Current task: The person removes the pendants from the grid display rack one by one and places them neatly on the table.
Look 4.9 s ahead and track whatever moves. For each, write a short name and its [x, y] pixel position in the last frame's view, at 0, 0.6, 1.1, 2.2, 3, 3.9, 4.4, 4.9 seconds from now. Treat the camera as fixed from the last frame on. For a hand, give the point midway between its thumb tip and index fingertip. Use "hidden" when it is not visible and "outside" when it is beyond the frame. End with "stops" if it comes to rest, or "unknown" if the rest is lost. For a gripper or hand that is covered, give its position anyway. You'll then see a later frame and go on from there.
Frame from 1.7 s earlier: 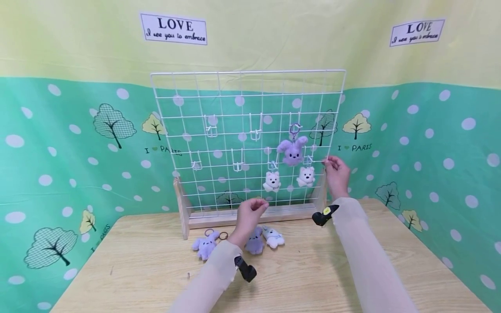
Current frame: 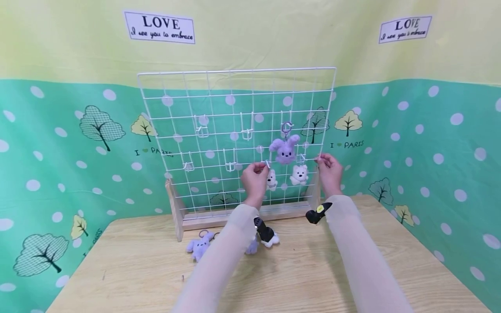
white plush bear pendant: [271, 180] [269, 179] [269, 179] [276, 190] [287, 216] [292, 241] [290, 237] [287, 236]
left hand: [265, 165] [263, 165] [264, 165] [273, 172] [285, 203] [291, 227] [286, 222] [281, 221]

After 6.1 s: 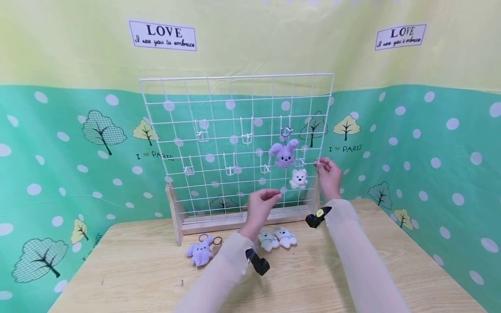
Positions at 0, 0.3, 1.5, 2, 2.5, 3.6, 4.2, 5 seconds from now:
purple plush bunny pendant: [284, 156] [284, 156] [287, 155] [288, 155] [291, 159] [275, 227] [291, 270] [295, 272]
left hand: [278, 194] [278, 172] [281, 133] [282, 131] [286, 131] [268, 201] [285, 247] [289, 244]

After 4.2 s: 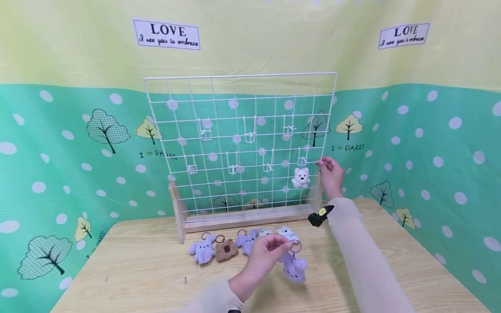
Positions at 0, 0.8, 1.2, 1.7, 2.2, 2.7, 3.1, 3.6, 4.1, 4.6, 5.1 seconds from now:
white plush bear pendant: [301, 177] [301, 177] [301, 177] [301, 177] [301, 177] [301, 177] [305, 177] [306, 178] [308, 180] [309, 185] [288, 209]
left hand: [288, 246] [292, 243] [288, 241] [287, 236] [287, 196] [300, 174] [301, 167] [301, 164] [304, 165] [305, 169] [284, 193]

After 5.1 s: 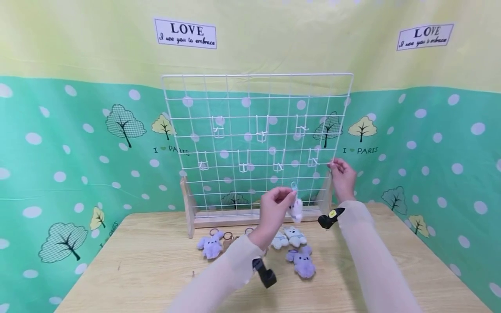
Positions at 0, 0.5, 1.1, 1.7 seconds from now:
white plush bear pendant: [297, 210] [275, 248] [264, 276] [270, 271]
left hand: [294, 193] [268, 235] [261, 261] [267, 260]

